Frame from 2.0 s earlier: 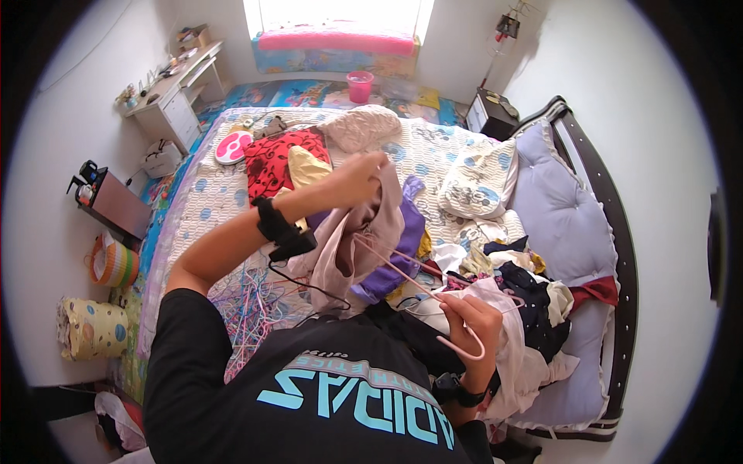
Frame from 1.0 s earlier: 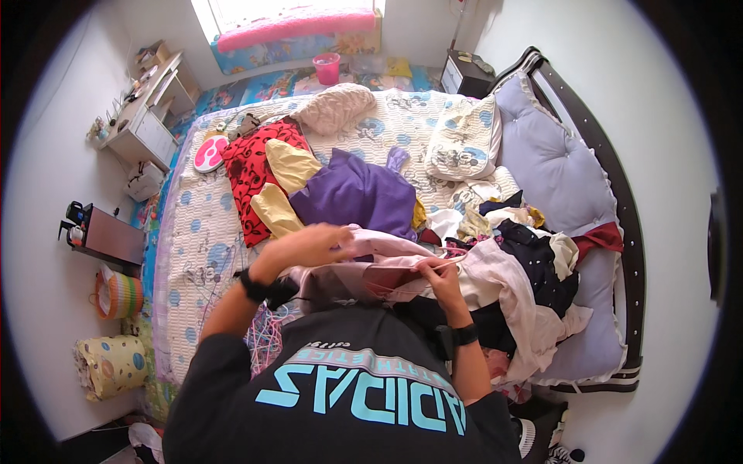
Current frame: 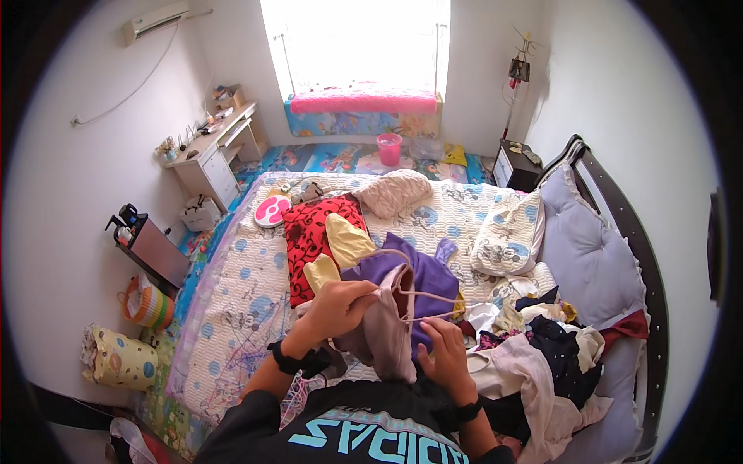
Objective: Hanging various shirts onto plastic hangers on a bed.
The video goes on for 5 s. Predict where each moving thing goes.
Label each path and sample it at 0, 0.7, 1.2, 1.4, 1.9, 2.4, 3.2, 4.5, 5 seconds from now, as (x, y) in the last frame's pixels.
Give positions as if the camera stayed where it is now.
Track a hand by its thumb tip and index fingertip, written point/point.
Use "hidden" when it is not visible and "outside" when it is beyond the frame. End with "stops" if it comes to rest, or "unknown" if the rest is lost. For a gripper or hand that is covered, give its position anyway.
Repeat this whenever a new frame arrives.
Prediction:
dusty pink zip-neck top: (381, 325) (369, 331) (365, 324) (367, 320) (368, 314) (345, 310) (317, 325) (346, 332) (344, 331)
pale pink plastic hanger: (412, 296) (384, 329) (371, 292) (379, 283) (371, 267) (370, 270) (326, 290) (346, 317) (337, 319)
left hand: (372, 296)/(375, 290) (335, 319)/(343, 309) (304, 280)/(303, 278) (316, 270)/(315, 272) (300, 261)/(310, 270) (304, 256)/(313, 269) (242, 281)/(250, 290) (284, 266)/(295, 286) (286, 266)/(285, 287)
right hand: (424, 347)/(424, 327) (397, 330)/(388, 310) (434, 336)/(428, 327) (436, 338)/(435, 332) (431, 342)/(425, 332) (403, 315)/(398, 280) (399, 316)/(401, 309) (403, 359)/(416, 353) (409, 362)/(414, 351)

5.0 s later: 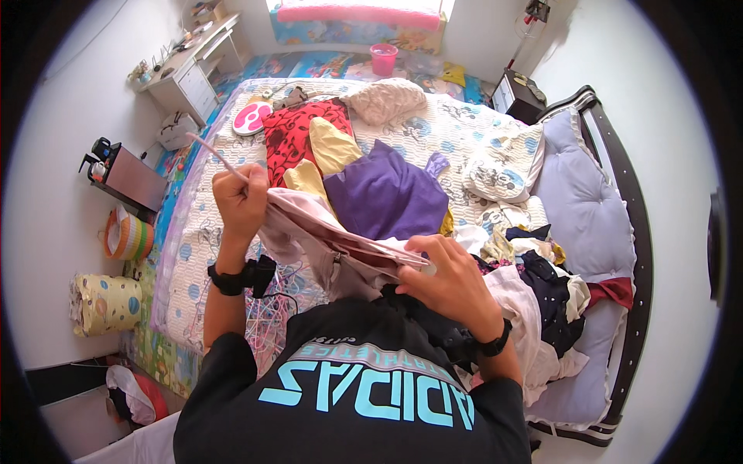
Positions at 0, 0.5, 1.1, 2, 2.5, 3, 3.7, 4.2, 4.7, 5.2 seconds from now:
dusty pink zip-neck top: (327, 244) (332, 242) (335, 239) (364, 263) (402, 268) (423, 255) (377, 221) (360, 233) (356, 231) (360, 225)
pale pink plastic hanger: (319, 229) (307, 226) (324, 227) (361, 239) (396, 254) (425, 217) (364, 95) (373, 141) (341, 126) (361, 123)
left hand: (259, 166)/(258, 192) (250, 152)/(247, 178) (277, 167)/(262, 186) (333, 219)/(331, 206) (344, 246)/(351, 240) (370, 219)/(366, 206) (318, 144)/(323, 156) (298, 186)/(298, 193) (293, 172)/(301, 180) (317, 164)/(320, 168)
right hand: (403, 285)/(410, 272) (409, 287)/(401, 277) (399, 291)/(407, 283) (416, 280)/(424, 273) (464, 307)/(469, 306) (492, 275)/(504, 274) (385, 227)/(391, 227) (358, 225)/(373, 211) (352, 245)/(359, 260) (338, 260)/(348, 279)

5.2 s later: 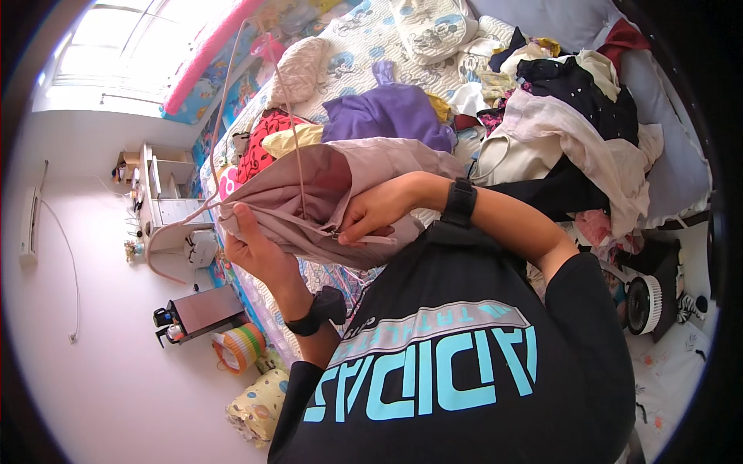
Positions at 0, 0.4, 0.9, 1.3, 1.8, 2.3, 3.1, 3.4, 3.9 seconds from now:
dusty pink zip-neck top: (325, 203) (324, 200) (352, 174) (365, 163) (345, 184) (345, 214) (330, 233) (310, 242) (315, 235)
pale pink plastic hanger: (232, 145) (247, 130) (331, 93) (324, 84) (321, 127) (334, 185) (306, 177) (297, 182) (304, 184)
left hand: (235, 207)/(249, 201) (248, 209)/(245, 208) (363, 189)/(349, 175) (353, 172)/(348, 166) (309, 224)/(305, 215) (303, 266)/(299, 256) (236, 248)/(252, 265) (242, 238)/(250, 266) (244, 234)/(256, 265)
right hand: (342, 242)/(369, 247) (354, 181)/(381, 198) (376, 195)/(405, 205) (376, 187)/(400, 204) (405, 167)/(392, 136) (407, 179)/(396, 166) (384, 162)/(374, 152) (363, 207)/(342, 190) (384, 203)/(369, 188)

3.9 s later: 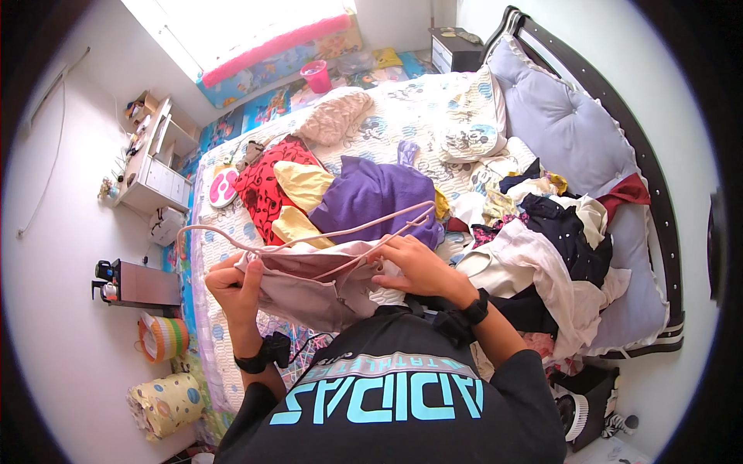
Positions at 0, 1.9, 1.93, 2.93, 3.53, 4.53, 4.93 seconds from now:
dusty pink zip-neck top: (316, 284) (377, 258) (378, 257) (343, 258) (335, 285) (340, 220) (371, 222)
pale pink plastic hanger: (325, 238) (336, 214) (337, 211) (328, 239) (310, 259) (377, 161) (389, 176)
left hand: (259, 257)/(254, 287) (355, 256)/(330, 244) (355, 252)/(328, 236) (288, 270)/(277, 256) (288, 275)/(281, 263) (382, 263)/(371, 257) (383, 229)/(379, 251)
right hand: (379, 279)/(373, 263) (357, 232)/(356, 226) (360, 228)/(359, 222) (384, 202)/(393, 168) (366, 228)/(350, 214) (421, 200)/(420, 204) (417, 201)/(426, 220)

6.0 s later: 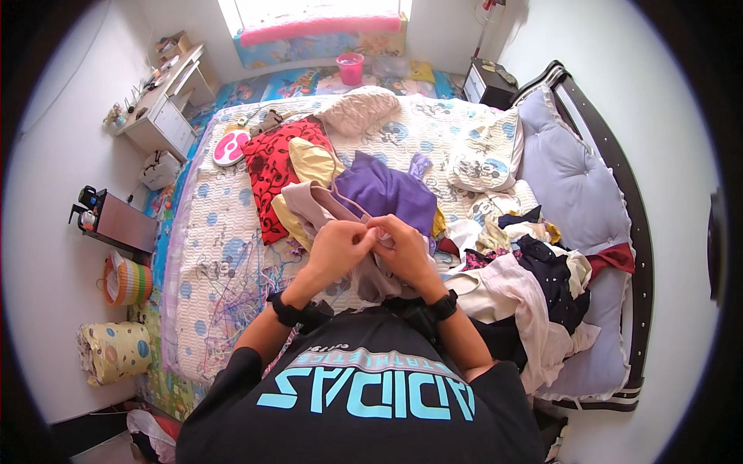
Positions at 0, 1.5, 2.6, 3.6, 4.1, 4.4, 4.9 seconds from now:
dusty pink zip-neck top: (331, 215) (353, 229) (399, 265) (386, 282) (329, 266) (216, 175) (312, 137)
pale pink plastic hanger: (346, 203) (364, 206) (405, 227) (428, 256) (333, 220) (258, 91) (405, 161)
left hand: (370, 232)/(367, 239) (396, 248)/(384, 264) (365, 236)/(359, 230) (344, 270)/(350, 261) (261, 284)/(255, 271) (260, 353)/(259, 348) (278, 334)/(279, 335)
right hand: (372, 238)/(369, 224) (395, 245)/(389, 234) (450, 253)/(450, 239) (435, 267)/(440, 268) (349, 220)/(352, 226) (269, 89)/(266, 112) (403, 176)/(393, 175)

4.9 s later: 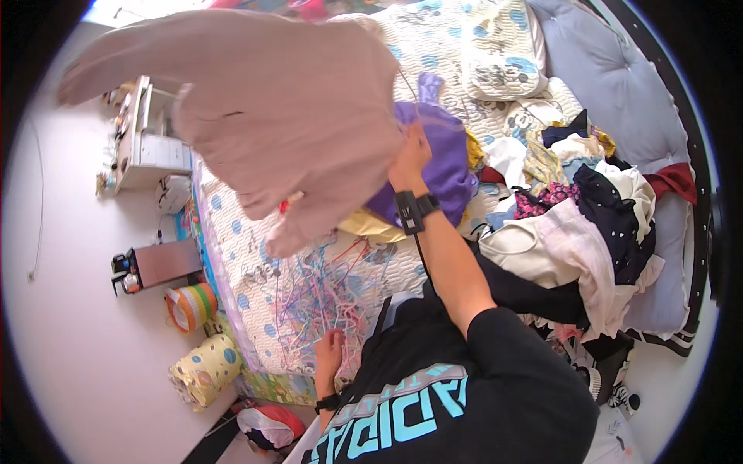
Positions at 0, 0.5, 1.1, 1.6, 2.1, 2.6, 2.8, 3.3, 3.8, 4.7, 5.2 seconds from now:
dusty pink zip-neck top: (290, 116) (397, 176) stops
pale pink plastic hanger: (412, 104) (478, 177) (478, 177) (478, 177) (478, 177) (478, 177) (478, 177) (478, 177) hidden hidden hidden
blue plastic hanger: hidden hidden hidden (311, 291) (311, 291) (311, 291) (315, 286) (318, 331) (365, 354) (556, 392) (587, 372)
sheer pale pink shirt: (586, 255) (586, 255) (586, 255) (586, 255) (586, 255) (586, 255) (586, 255) (586, 255) (586, 255) (610, 290) (553, 269)
left hand: (337, 334)/(339, 332) (345, 349)/(340, 349) (358, 326)/(354, 327) (364, 321)/(353, 316) (347, 322)/(334, 320) (335, 289)/(320, 283) (340, 291)/(329, 288) (326, 349)/(324, 352) (334, 382)/(334, 390) (585, 278)/(597, 261) (406, 271)/(411, 262)
right hand: (417, 123)/(405, 124) (458, 239)/(456, 240) (442, 288)/(443, 269) (445, 286)/(445, 268) (458, 293)/(454, 274) (456, 295)/(452, 279) (456, 294)/(453, 278) (455, 291)/(452, 277) (428, 358)/(429, 338) (556, 398)/(564, 387) (565, 358)/(583, 353)

